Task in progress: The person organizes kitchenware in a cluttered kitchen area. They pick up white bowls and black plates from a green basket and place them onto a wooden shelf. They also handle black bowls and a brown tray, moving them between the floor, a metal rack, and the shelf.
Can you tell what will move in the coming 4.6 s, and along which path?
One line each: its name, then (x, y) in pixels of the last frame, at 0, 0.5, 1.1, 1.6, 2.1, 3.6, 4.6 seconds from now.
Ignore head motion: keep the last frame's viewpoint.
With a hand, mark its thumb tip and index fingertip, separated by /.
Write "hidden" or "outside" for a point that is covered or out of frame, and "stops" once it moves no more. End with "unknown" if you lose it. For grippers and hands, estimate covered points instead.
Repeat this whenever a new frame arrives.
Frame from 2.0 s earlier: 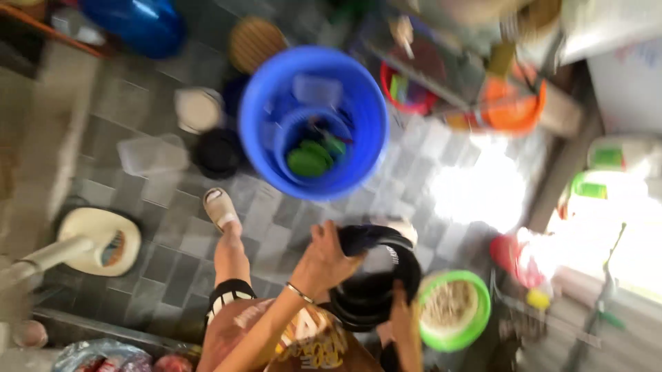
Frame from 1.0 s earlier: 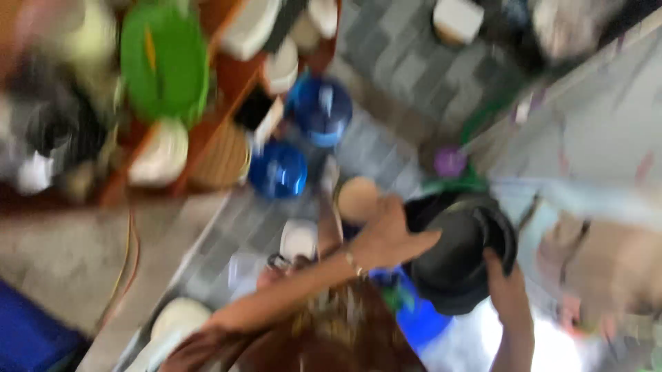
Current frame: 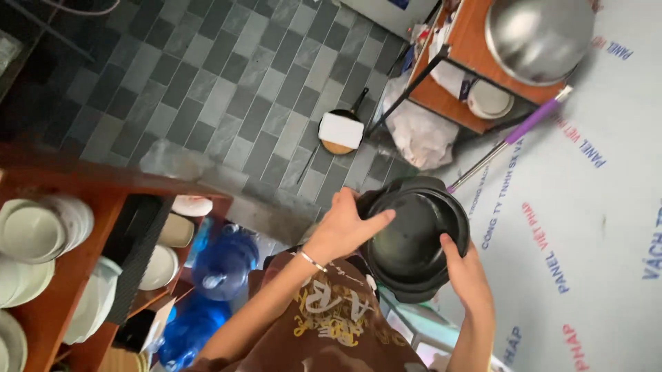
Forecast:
black bowl: (414, 236) (387, 137) outside outside outside outside outside
left hand: (389, 217)/(353, 201) (354, 110)/(328, 123) outside outside outside outside outside
right hand: (445, 236)/(449, 225) (421, 135)/(425, 132) outside outside outside outside outside

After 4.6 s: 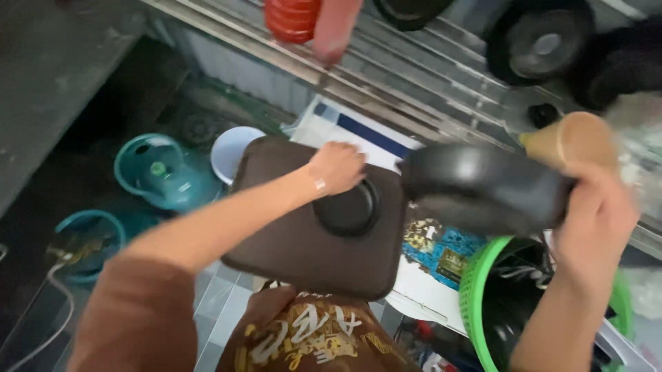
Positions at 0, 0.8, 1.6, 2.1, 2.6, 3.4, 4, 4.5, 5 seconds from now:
black bowl: (484, 188) (449, 33) (437, 10) (440, 16) (487, 11) (484, 22) (478, 32) (493, 41) (493, 41)
black bowl: (345, 205) (352, 195) stops
left hand: (361, 179)/(355, 164) (318, 204)/(320, 170) (318, 202)/(322, 166) (320, 203)/(321, 166) (320, 206)/(320, 166) (320, 205)/(322, 165) (320, 204)/(321, 163) (321, 198)/(312, 168) (303, 188)/(305, 180)
right hand: (586, 183)/(567, 176) outside outside outside outside outside outside (384, 203)/(377, 169) (382, 214)/(376, 202)

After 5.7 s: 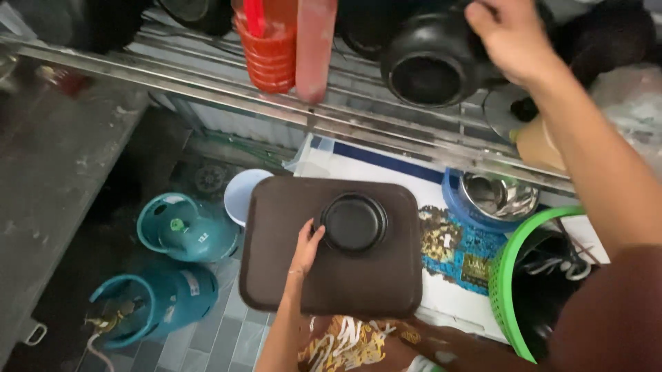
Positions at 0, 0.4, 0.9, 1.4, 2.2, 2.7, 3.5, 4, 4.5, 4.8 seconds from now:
black bowl: (432, 60) (404, 56) (399, 65) (399, 65) hidden hidden hidden hidden hidden hidden
black bowl: (354, 223) (354, 223) (354, 223) (353, 228) (421, 66) (401, 69) (385, 75) stops
black bowl: hidden hidden hidden hidden hidden hidden (568, 354) (568, 354) (552, 341) (572, 342)
left hand: (321, 226)/(314, 218) (322, 228)/(314, 218) (315, 229)/(312, 222) (308, 226)/(312, 220) (311, 223)/(322, 217) (308, 223)/(321, 217) (305, 230)/(317, 224) (328, 258)/(325, 243) (422, 309)/(422, 293) (496, 322)/(497, 299)
right hand: (468, 10)/(467, 14) (419, 1)/(418, 0) (384, 157)/(384, 149) (391, 251)/(374, 247) (456, 8)/(443, 10) (407, 3)/(405, 5) outside outside (576, 368)/(573, 362) (611, 366)/(599, 357)

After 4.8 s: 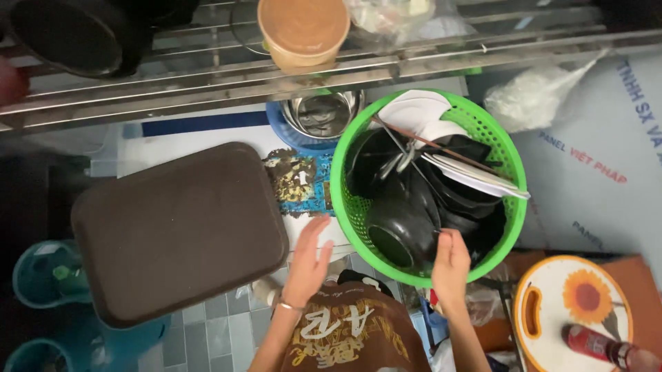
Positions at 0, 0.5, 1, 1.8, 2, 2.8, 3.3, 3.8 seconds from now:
black bowl: (401, 231) (381, 178) (77, 15) (87, 16) (55, 29) (48, 25) stops
black bowl: (370, 160) (370, 160) (370, 160) (370, 160) (370, 160) (370, 160) (370, 174) (393, 187)
left hand: (329, 244)/(327, 221) (304, 247)/(300, 225) (166, 244)/(159, 219) (115, 271)/(113, 247) (144, 260)/(147, 237) (343, 197)/(335, 176) (315, 202)/(306, 182) (296, 215)/(294, 192)
right hand: (444, 237)/(438, 233) (472, 140)/(456, 147) outside outside outside (349, 187)/(359, 168) (372, 169)/(368, 173) (448, 196)/(435, 179)

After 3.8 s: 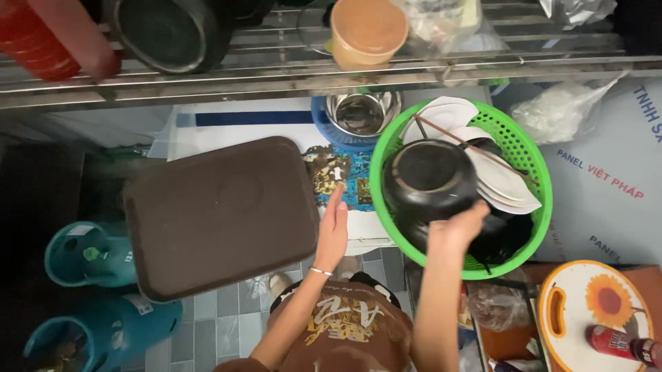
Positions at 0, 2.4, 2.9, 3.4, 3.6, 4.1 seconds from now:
black bowl: (430, 186) outside outside stops
black bowl: (442, 202) (442, 202) (442, 202) (434, 200) (444, 210) (357, 46)
left hand: (342, 205)/(339, 186) (237, 202)/(241, 188) (279, 190)/(285, 180) (294, 190)/(305, 181) (273, 202)/(284, 192) (237, 210)/(249, 196)
right hand: (480, 198)/(467, 182) outside (396, 156)/(406, 149) (444, 220)/(453, 224) (457, 203)/(462, 206) outside/(416, 6)

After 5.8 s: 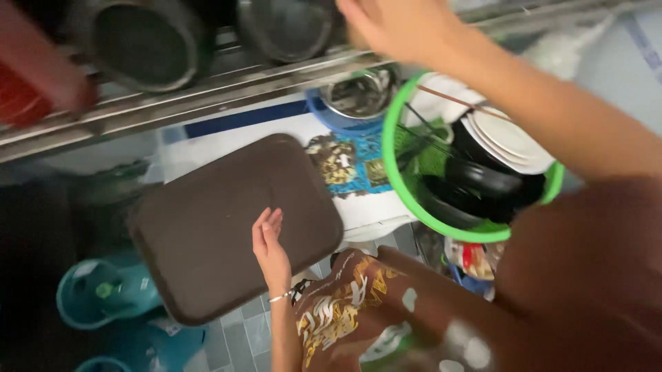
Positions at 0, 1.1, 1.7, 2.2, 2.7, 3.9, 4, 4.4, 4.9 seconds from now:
black bowl: (447, 205) (495, 165) outside outside outside stops
black bowl: (484, 178) (484, 178) (484, 178) (484, 178) (484, 178) (464, 186) (459, 195) (479, 181) outside
left hand: (264, 224)/(269, 209) (395, 163)/(376, 140) (394, 171)/(370, 147) (393, 172)/(370, 150) (394, 174)/(373, 150) stops
right hand: (371, 32)/(372, 25) (538, 144)/(532, 147) outside outside outside (465, 192)/(471, 183) (462, 199)/(466, 192) (521, 176)/(516, 169) outside

